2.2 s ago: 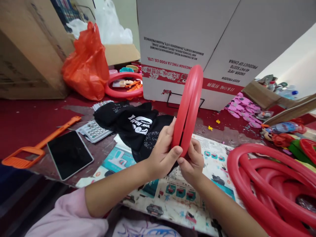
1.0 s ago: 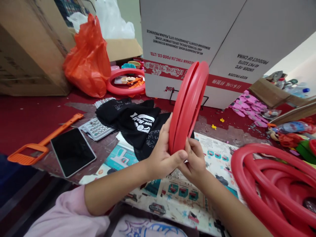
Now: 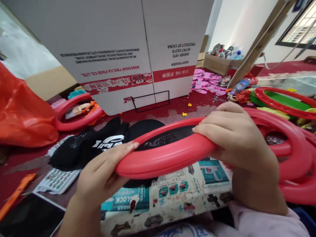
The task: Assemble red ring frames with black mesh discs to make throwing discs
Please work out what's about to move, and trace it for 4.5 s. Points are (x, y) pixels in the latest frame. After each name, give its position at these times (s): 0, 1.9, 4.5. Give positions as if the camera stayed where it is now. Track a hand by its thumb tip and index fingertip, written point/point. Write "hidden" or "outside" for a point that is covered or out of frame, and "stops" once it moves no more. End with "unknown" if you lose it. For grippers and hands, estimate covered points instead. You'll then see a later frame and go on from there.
red ring disc with black mesh: (170, 148) (142, 154) (140, 148)
left hand: (133, 167)/(132, 146) (67, 166)/(103, 144) (117, 164)/(130, 143)
right hand: (197, 135)/(196, 138) (169, 151)/(170, 152) (158, 156)/(156, 151)

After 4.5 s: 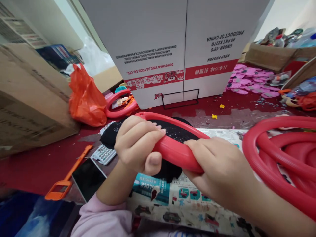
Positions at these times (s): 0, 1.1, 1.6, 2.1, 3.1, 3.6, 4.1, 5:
red ring disc with black mesh: (174, 144) (174, 135) (178, 131) (173, 137) (173, 135) (170, 125) (175, 121) (174, 132)
left hand: (157, 154)/(165, 137) (118, 108)/(140, 112) (153, 132)/(162, 118) (162, 141)/(162, 130) (118, 151)/(153, 120) (96, 104)/(127, 112) (123, 115)/(145, 106) (103, 131)/(133, 111)
right hand: (189, 156)/(187, 150) (204, 148)/(200, 133) (190, 145)/(189, 133) (181, 157)/(181, 134) (193, 148)/(193, 133) (202, 138)/(203, 127) (193, 138)/(195, 131) unknown

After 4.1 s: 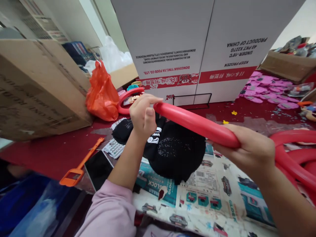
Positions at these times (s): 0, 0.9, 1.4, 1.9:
red ring disc with black mesh: (195, 123) (205, 134) hidden hidden
left hand: (149, 111)/(166, 105) (137, 125)/(158, 108) unknown

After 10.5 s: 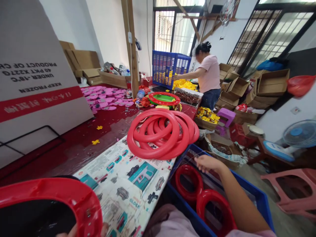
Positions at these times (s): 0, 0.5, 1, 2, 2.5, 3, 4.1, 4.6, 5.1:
thin light wire: hidden hidden hidden (76, 221) (90, 215) (103, 197) (103, 203) (97, 213) (96, 206)
right hand: (192, 157)/(194, 164) outside/(108, 215) (86, 225)/(89, 222) (73, 225)/(69, 234) (78, 228)/(78, 233) (83, 226)/(79, 229) (89, 227)/(85, 229) (88, 231)/(86, 234) (83, 232)/(82, 227)

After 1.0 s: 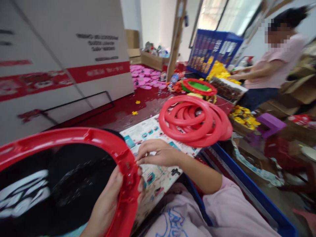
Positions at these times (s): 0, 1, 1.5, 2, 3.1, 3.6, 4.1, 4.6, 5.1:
red plastic ring frame half: (64, 184) outside (32, 232) (28, 236) outside outside outside outside outside
thin light wire: hidden (126, 163) (134, 163) (143, 155) (142, 159) (137, 164) (138, 158) (138, 160) (137, 151)
left hand: (124, 173)/(131, 165) (136, 173)/(119, 154) (144, 177)/(127, 160) (141, 175)/(125, 157) (144, 177)/(130, 158) (136, 173)/(134, 166) (137, 176)/(131, 164) (140, 178)/(132, 167) (140, 182)/(133, 168)
right hand: (135, 168)/(136, 167) (124, 165)/(122, 169) (126, 168)/(126, 171) (128, 168)/(127, 169) (132, 170)/(130, 170) (131, 173)/(130, 174) (129, 172)/(129, 168) (132, 173)/(132, 170) (128, 171)/(128, 167)

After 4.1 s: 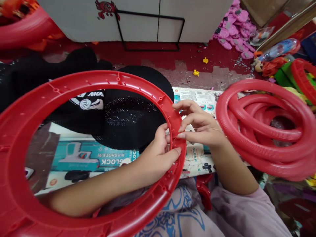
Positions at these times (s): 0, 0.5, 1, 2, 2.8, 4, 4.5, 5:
red plastic ring frame half: (89, 155) (90, 148) (83, 147) (84, 158) (81, 155) (101, 149) (104, 149) (108, 151)
thin light wire: (197, 132) (194, 133) (201, 123) (201, 118) (176, 96) (184, 132) (193, 124) (193, 130)
left hand: (184, 148)/(178, 128) (185, 152)/(179, 132) (183, 156)/(179, 134) (179, 147)/(175, 129) (179, 144)/(175, 127) (186, 156)/(181, 123) (188, 162)/(184, 132) (188, 151)/(184, 133)
right hand: (178, 138)/(181, 134) (180, 140)/(182, 138) (178, 136)/(181, 133) (234, 111)/(219, 113) (185, 80)/(189, 88) (183, 139)/(183, 134) (180, 139)/(181, 139) (181, 140)/(181, 142)

